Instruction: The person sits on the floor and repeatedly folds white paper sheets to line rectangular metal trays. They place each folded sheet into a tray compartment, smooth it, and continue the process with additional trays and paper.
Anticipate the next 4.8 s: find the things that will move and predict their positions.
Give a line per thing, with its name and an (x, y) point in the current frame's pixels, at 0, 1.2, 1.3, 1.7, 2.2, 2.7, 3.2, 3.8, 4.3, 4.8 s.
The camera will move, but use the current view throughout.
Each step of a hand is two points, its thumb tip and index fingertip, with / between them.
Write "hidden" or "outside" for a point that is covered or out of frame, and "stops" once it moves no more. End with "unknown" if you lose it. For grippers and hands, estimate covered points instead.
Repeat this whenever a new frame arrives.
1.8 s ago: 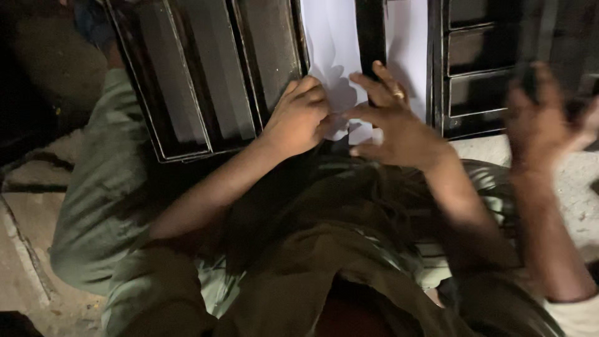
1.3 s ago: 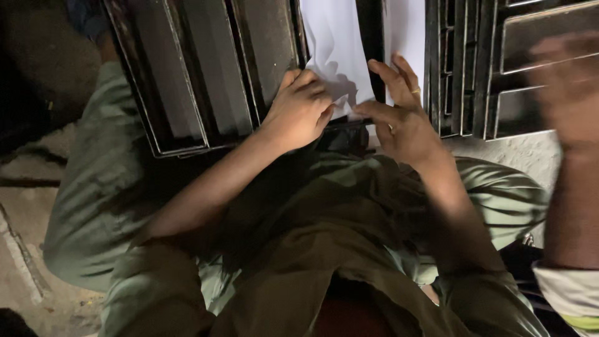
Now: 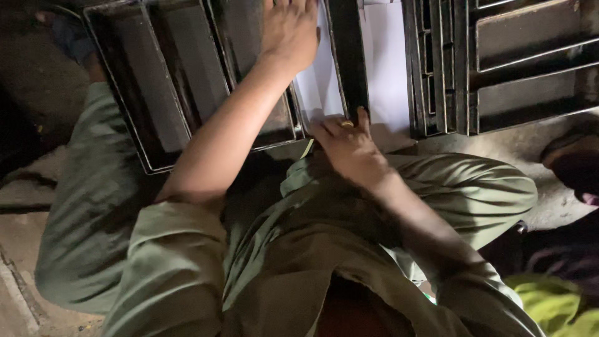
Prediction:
white paper sheet: (320, 70) (302, 45) stops
white paper sheet: hidden (384, 62) (384, 59) (389, 69) (294, 76) (284, 91) (272, 88) (258, 85) (255, 85) (253, 77)
left hand: (313, 30)/(308, 1) (326, 135)/(317, 121) (327, 134)/(319, 119) (332, 120)/(334, 86) (269, 36)/(270, 31) (271, 26)/(267, 2) unknown
right hand: (320, 147)/(309, 125) (386, 98)/(391, 96) (384, 99)/(390, 94) (387, 78)/(401, 92) (321, 48)/(332, 21) (317, 37)/(309, 21) (313, 130)/(321, 83) (327, 142)/(315, 118) (298, 147)/(286, 137) (308, 121)/(285, 133)

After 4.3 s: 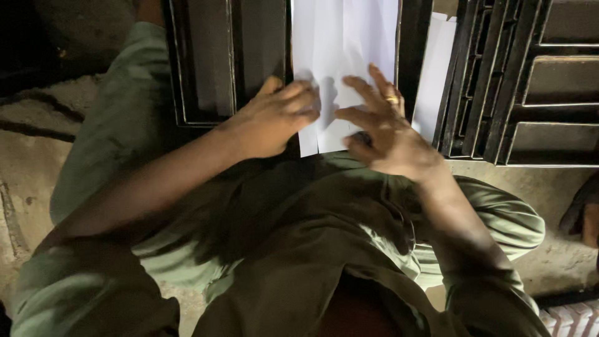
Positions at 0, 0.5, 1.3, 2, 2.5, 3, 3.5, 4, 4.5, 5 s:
four-compartment metal tray: (292, 42) (292, 42) (292, 42) (292, 42) (289, 43) (275, 38) (289, 51) (298, 46) stops
white paper sheet: (323, 66) (323, 57) (319, 52) (320, 58) (320, 48) stops
white paper sheet: hidden hidden hidden hidden (435, 84) (433, 82) (436, 82) (303, 70) (291, 91) (289, 84)
left hand: (286, 126)/(309, 118) (306, 115)/(296, 119) (317, 138)/(306, 120) unknown
right hand: (345, 138)/(337, 125) (363, 115)/(337, 121) (323, 146)/(339, 126) (318, 146)/(304, 117) (440, 100)/(444, 88) (401, 106)/(407, 110) (437, 105)/(434, 95) (322, 67)/(342, 40) (321, 22)/(314, 7) (310, 99)/(333, 63)

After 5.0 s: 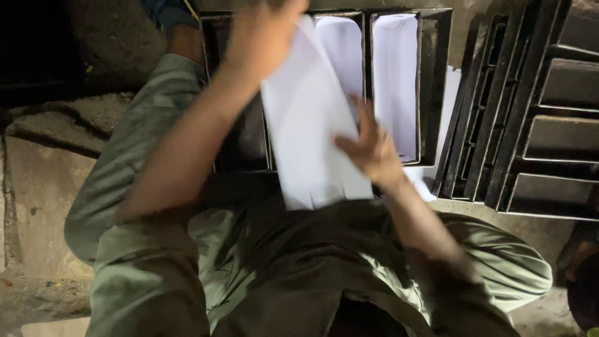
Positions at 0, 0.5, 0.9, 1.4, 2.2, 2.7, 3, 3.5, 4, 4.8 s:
four-compartment metal tray: (328, 89) (328, 89) (328, 89) (328, 89) (328, 89) (328, 89) (328, 102) (315, 103) (312, 100) (325, 93)
white paper sheet: (311, 122) (289, 116) (283, 102) (289, 106) (291, 89) (299, 113) (295, 105) stops
white paper sheet: hidden hidden hidden hidden hidden hidden hidden (438, 137) (437, 136) (308, 115)
left hand: (291, 26)/(300, 13) (286, 46)/(289, 25) (267, 181)/(277, 173) (284, 162)/(287, 150) (289, 147)/(280, 132) (295, 58)/(304, 29) (295, 88)/(290, 80) (293, 101)/(289, 71) (292, 99)/(290, 73) (293, 74)/(294, 72)
right hand: (332, 140)/(361, 115) (326, 189)/(339, 153) (317, 177)/(288, 163) (306, 169)/(311, 167) (287, 184)/(295, 156) (294, 179)/(285, 158) (371, 165)/(382, 138) (405, 150)/(413, 142) (419, 154)/(420, 151) (342, 77)/(347, 53)

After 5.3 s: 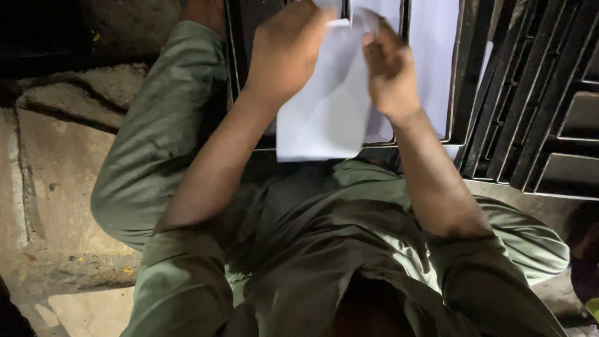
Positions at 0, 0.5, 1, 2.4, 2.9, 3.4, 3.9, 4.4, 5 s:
four-compartment metal tray: (356, 61) (356, 61) (356, 61) (356, 61) (356, 61) (356, 61) (332, 60) (351, 69) hidden
four-compartment metal tray: (580, 117) (580, 117) (580, 117) (580, 117) (580, 117) (580, 117) (580, 117) outside (382, 68)
white paper sheet: (326, 98) (282, 100) (241, 101) (260, 71) (261, 86) (265, 89) (273, 64) (273, 64) hidden
right hand: (362, 41)/(353, 24) (306, 158)/(328, 105) (315, 166)/(317, 120) (272, 166)/(286, 145) (268, 167)/(261, 142) (264, 172)/(258, 141) (535, 192)/(555, 198) (548, 199)/(540, 190) (487, 132)/(488, 123)

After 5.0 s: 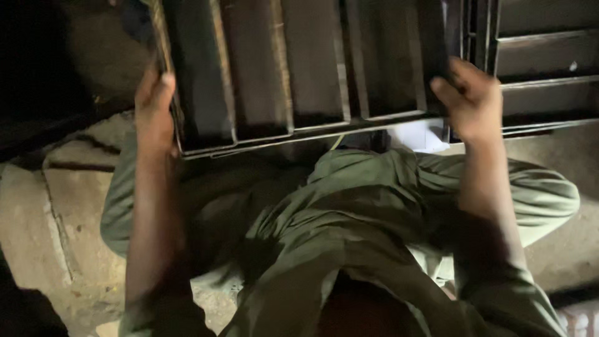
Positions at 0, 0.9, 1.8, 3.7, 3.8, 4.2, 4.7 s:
four-compartment metal tray: (304, 56) (296, 54) (291, 50) stops
white paper sheet: hidden (440, 60) (397, 52) hidden hidden (380, 37) (367, 29)
left hand: (169, 80)/(158, 62) (300, 105)/(286, 61) (350, 5)/(350, 1) unknown
right hand: (443, 89)/(442, 80) (420, 84)/(418, 83) (351, 133)/(359, 112) (403, 148)/(405, 111) (424, 134)/(421, 111) (393, 116)/(388, 120) (365, 150)/(376, 117)

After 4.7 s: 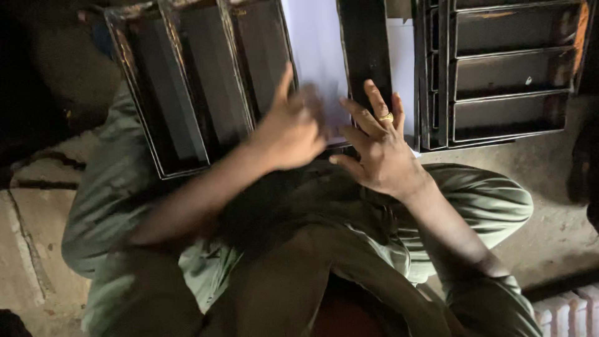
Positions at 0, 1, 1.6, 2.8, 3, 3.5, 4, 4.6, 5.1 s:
four-compartment metal tray: (248, 75) (256, 76) (255, 80) (241, 77) (243, 76) (237, 82) (236, 77) stops
white paper sheet: (316, 61) (330, 69) stops
white paper sheet: hidden (405, 78) (405, 78) (396, 82) (398, 82) (394, 87) (291, 93) (284, 116) (290, 96)
left hand: (320, 132)/(309, 124) (330, 130)/(324, 112) (326, 141)/(326, 123) (315, 145)/(312, 113) (317, 143)/(315, 110) (324, 140)/(322, 104) (276, 36)/(279, 25) (258, 32)/(259, 31) (256, 1)/outside
right hand: (329, 166)/(338, 134) (380, 99)/(388, 84) (362, 112)/(380, 86) (375, 108)/(383, 98) (379, 112)/(387, 109) (403, 103)/(407, 96) (304, 112)/(311, 81) (319, 49)/(303, 33) (318, 98)/(323, 50)

